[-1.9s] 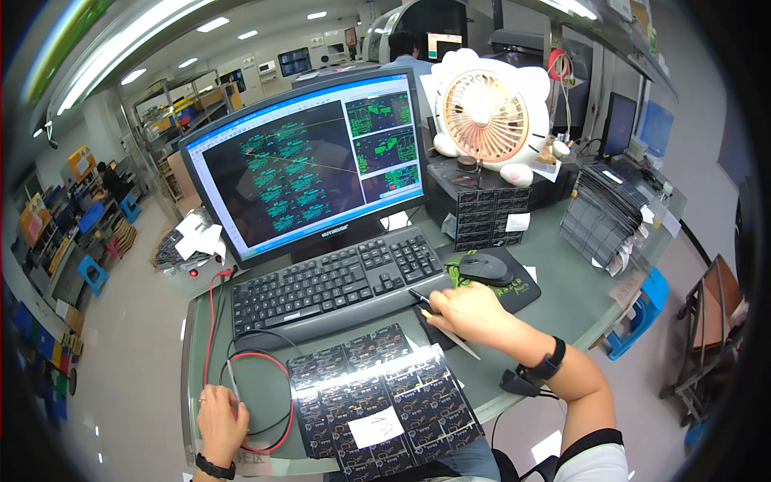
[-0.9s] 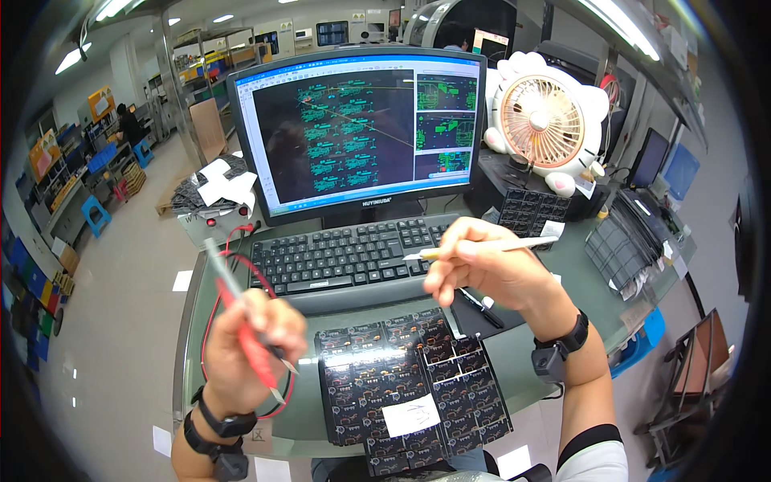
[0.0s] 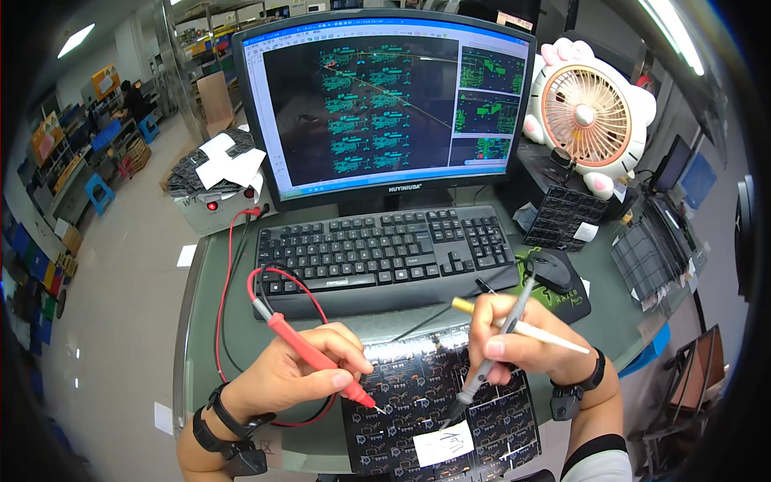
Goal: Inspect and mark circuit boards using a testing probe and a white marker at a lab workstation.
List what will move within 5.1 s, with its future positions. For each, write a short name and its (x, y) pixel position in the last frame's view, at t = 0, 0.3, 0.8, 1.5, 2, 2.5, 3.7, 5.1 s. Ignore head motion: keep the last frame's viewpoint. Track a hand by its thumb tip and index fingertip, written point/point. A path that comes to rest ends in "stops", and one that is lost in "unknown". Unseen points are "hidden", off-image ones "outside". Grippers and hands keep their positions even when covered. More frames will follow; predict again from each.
red test probe: (319, 360) (322, 359) (330, 373) (329, 370) (329, 372) (326, 374) (336, 363) (357, 365)
gray test probe: (495, 347) (488, 345) (482, 357) (484, 361) (483, 362) (482, 360) (325, 320) (341, 327)
white and yellow pen-shaped knife: (520, 327) (508, 350) (503, 365) (502, 369) (501, 368) (499, 367) (534, 368) (652, 248)
left hand: (351, 379)/(368, 369) (358, 384)/(368, 371) (367, 398)/(378, 383) (367, 394)/(375, 379) (363, 396)/(370, 384) (362, 397)/(367, 388) (355, 375)/(360, 356) (365, 347)/(373, 351)
right hand: (483, 351)/(487, 343) (468, 366)/(473, 356) (464, 386)/(468, 369) (460, 394)/(465, 373) (460, 394)/(466, 371) (458, 391)/(464, 369) (495, 400)/(496, 377) (624, 208)/(616, 201)

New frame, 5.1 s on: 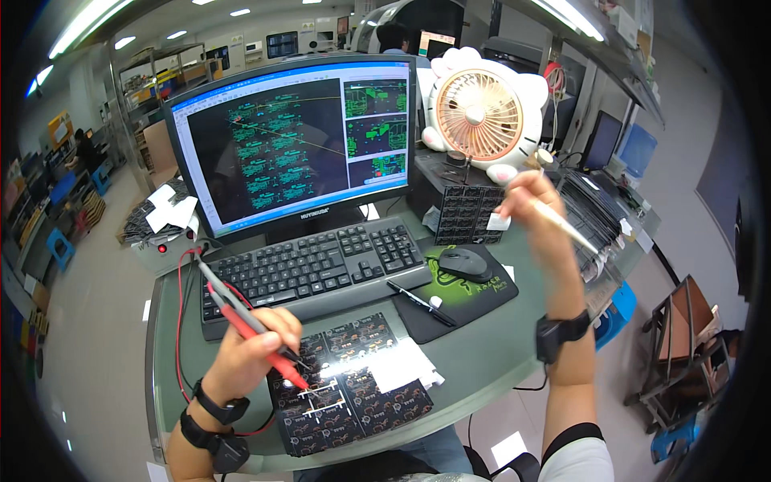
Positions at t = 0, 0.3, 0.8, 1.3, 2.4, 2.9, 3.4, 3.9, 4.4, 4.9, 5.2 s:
red test probe: (261, 346) (271, 355) (280, 359) (288, 370) (291, 370) (298, 368) (289, 363) (236, 336) (249, 336) (233, 326) (214, 324)
gray test probe: (247, 317) (254, 323) (265, 341) (270, 347) (271, 342) (282, 342) (270, 336) (226, 311) (239, 312) (226, 306) (198, 302)
white and yellow pen-shaped knife: (555, 219) (461, 263) (459, 275) (447, 263) (411, 259) (430, 272) (441, 294) (447, 277) (426, 325) (424, 324) (418, 329)
left hand: (275, 337)/(287, 344) (283, 347)/(301, 358) (297, 360)/(307, 354) (318, 381)/(314, 362) (320, 378)/(319, 366) (326, 376)/(328, 365) (317, 368)/(317, 358) (242, 317)/(256, 334) (257, 321)/(268, 335) (237, 304)/(256, 322) (190, 287)/(227, 305)
right hand: (515, 190)/(509, 186) (415, 251)/(413, 261) (421, 248)/(410, 258) (417, 236)/(412, 242) (391, 238)/(394, 234) (407, 248)/(409, 249) (423, 289)/(433, 273) (416, 269)/(430, 273) (397, 342)/(392, 307) (391, 325)/(390, 308) (389, 341)/(383, 308)

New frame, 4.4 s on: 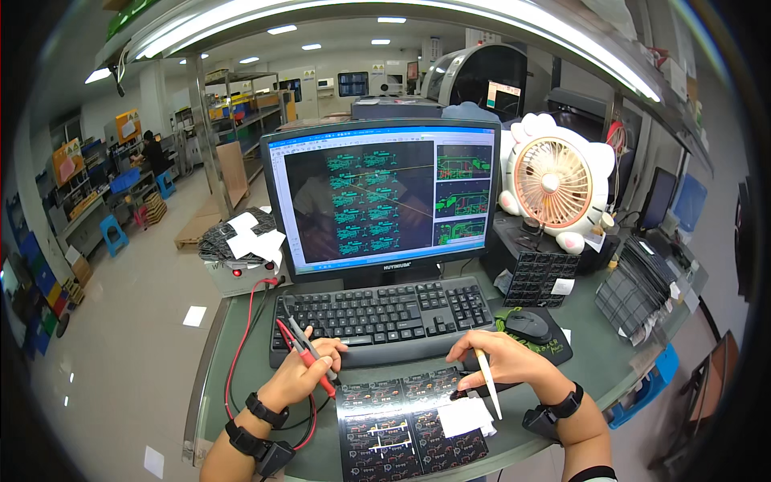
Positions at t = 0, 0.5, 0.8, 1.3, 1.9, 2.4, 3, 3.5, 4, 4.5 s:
red test probe: (316, 370) (303, 359) (290, 355) (334, 401) (337, 411) (341, 408) stops
gray test probe: (310, 347) (298, 340) (277, 334) (331, 363) (337, 381) stops
white and yellow pen-shaped knife: (487, 377) (485, 377) (480, 381) (477, 389) (480, 398) stops
left hand: (328, 358)/(334, 371) (311, 340)/(325, 358) (272, 319)/(305, 340) (349, 376)/(367, 409) (356, 395)/(356, 423) (359, 388)/(358, 420) (359, 391)/(356, 421) (361, 388)/(355, 419) stops
right hand: (459, 391)/(458, 359) (455, 376)/(456, 360) (452, 389)/(451, 360) (448, 392)/(451, 369) (447, 398)/(454, 387) (447, 397)/(452, 385) (449, 402)/(455, 388) (447, 403)/(451, 388) (448, 400)/(453, 385) (449, 395)/(453, 386)

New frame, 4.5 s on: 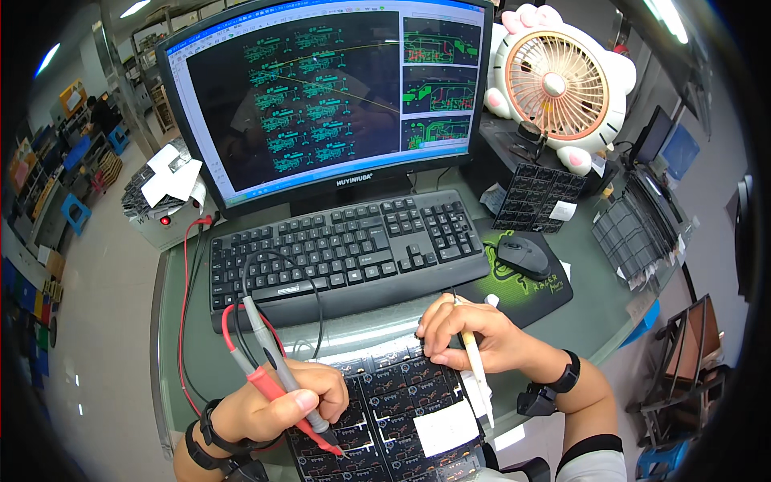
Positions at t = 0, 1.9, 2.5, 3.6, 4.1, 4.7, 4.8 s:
red test probe: (292, 411) (213, 328) (271, 449) (276, 374) (285, 375) (290, 384) (291, 388)
gray test probe: (281, 365) (181, 311) (239, 410) (260, 334) (257, 337) (266, 339) (264, 341)
white and yellow pen-shaped knife: (476, 365) (491, 466) (577, 399) (504, 379) (497, 375) stops
black circuit board panel with white label: (379, 415) (385, 423) (442, 286) (404, 431) (400, 422) stops
left hand: (314, 395)/(317, 419) (178, 295)/(216, 305) (235, 411)/(335, 365) (272, 325)/(321, 368) (300, 376)/(323, 366) (322, 399)/(326, 375) (315, 404)/(324, 382)
right hand: (434, 364)/(440, 353) outside/(449, 449) (528, 357)/(502, 327) (455, 386)/(457, 360) (449, 383)/(450, 361) (450, 369)/(464, 355) (449, 362)/(467, 351)

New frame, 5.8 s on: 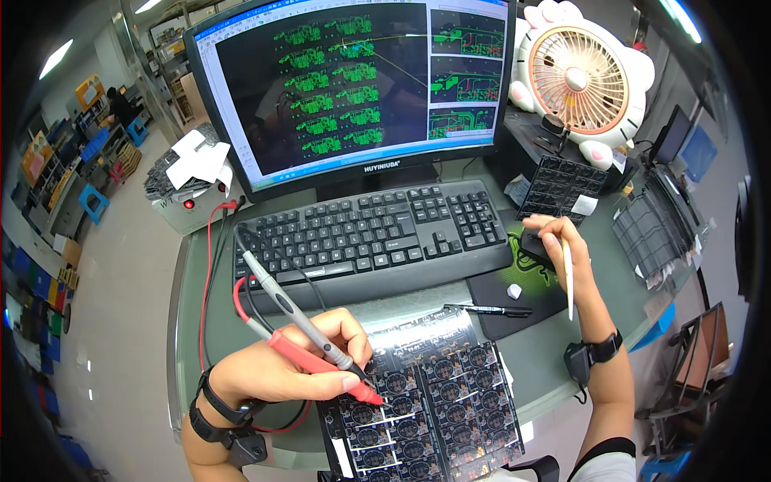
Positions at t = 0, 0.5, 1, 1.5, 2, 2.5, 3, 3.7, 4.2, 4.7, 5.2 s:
red test probe: (324, 369) (321, 370) (323, 365) (326, 367) (325, 366) (330, 361) (320, 367) (270, 336) (327, 357) (327, 364) (305, 361)
gray test probe: (301, 319) (300, 318) (300, 312) (306, 316) (306, 315) (307, 310) (296, 319) (273, 309) (303, 307) (308, 313) (283, 319)
white and yellow pen-shaped knife: (567, 272) (561, 265) (561, 269) (552, 274) (552, 272) (579, 247) (595, 216) (691, 209) (569, 257) (549, 268) (533, 262)
black circuit board panel with white label: (424, 398) (421, 405) (424, 409) (422, 405) (422, 405) (431, 399) (443, 385) (452, 372) (433, 399) (422, 403) (425, 392)
black circuit board panel with edge label: (563, 190) (563, 190) (563, 190) (563, 190) (563, 190) (563, 190) (554, 189) (668, 195) hidden hidden hidden
left hand: (357, 384)/(357, 361) (359, 385)/(354, 357) (358, 379)/(353, 352) (358, 377)/(358, 359) (359, 377)/(360, 355) (365, 373)/(360, 354) (348, 372)/(337, 359) (343, 374)/(336, 352) (360, 369)/(352, 345) (360, 376)/(357, 353) (336, 367)/(326, 340)
right hand: (544, 234)/(543, 234) (539, 249)/(545, 234) (541, 260)/(543, 237) (536, 264)/(537, 246) (535, 263)/(536, 248) (565, 218)/(569, 206) (586, 195)/(591, 196) (696, 209)/(700, 220) (556, 246)/(561, 229) (536, 261)/(541, 232) (520, 252)/(524, 221)

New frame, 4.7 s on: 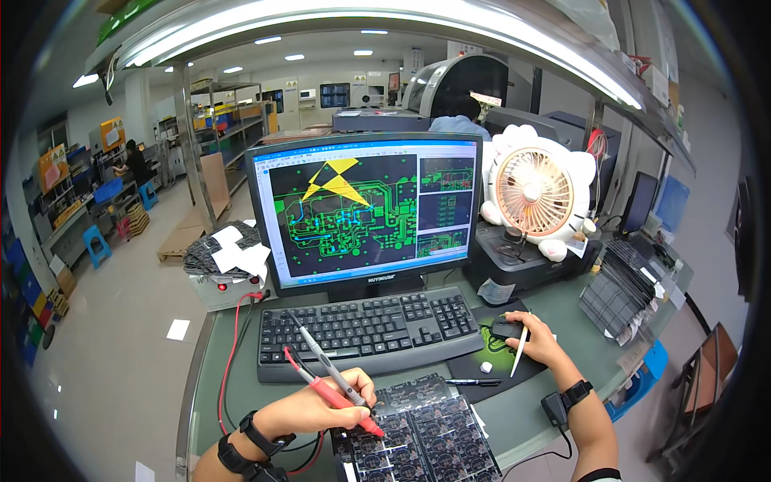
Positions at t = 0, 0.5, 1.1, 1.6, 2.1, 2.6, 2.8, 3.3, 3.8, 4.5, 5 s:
gray test probe: (334, 371) (318, 372) (329, 371) (331, 369) (332, 369) (333, 369) (332, 369) (332, 372) (331, 371) (337, 367) (322, 371)
white and yellow pen-shaped knife: (520, 347) (506, 344) (516, 350) (516, 351) (516, 352) (516, 352) (516, 351) (516, 353) (516, 355) (551, 327) (379, 399)
left hand: (369, 416)/(367, 401) (353, 407)/(345, 391) (366, 414)/(365, 403) (367, 415)/(367, 402) (369, 414)/(367, 402) (367, 413)/(367, 402) (367, 412)/(367, 401) (368, 414)/(366, 402) (372, 414)/(366, 400) (372, 410)/(372, 400) (368, 421)/(375, 405)
right hand: (509, 343)/(511, 320) (495, 338)/(497, 313) (506, 346)/(507, 322) (507, 346)/(508, 323) (505, 349)/(505, 324) (505, 348)/(506, 322) (505, 347)/(506, 321) (507, 347)/(506, 330) (506, 348)/(504, 333) (523, 307)/(512, 308) (335, 403)/(325, 375)

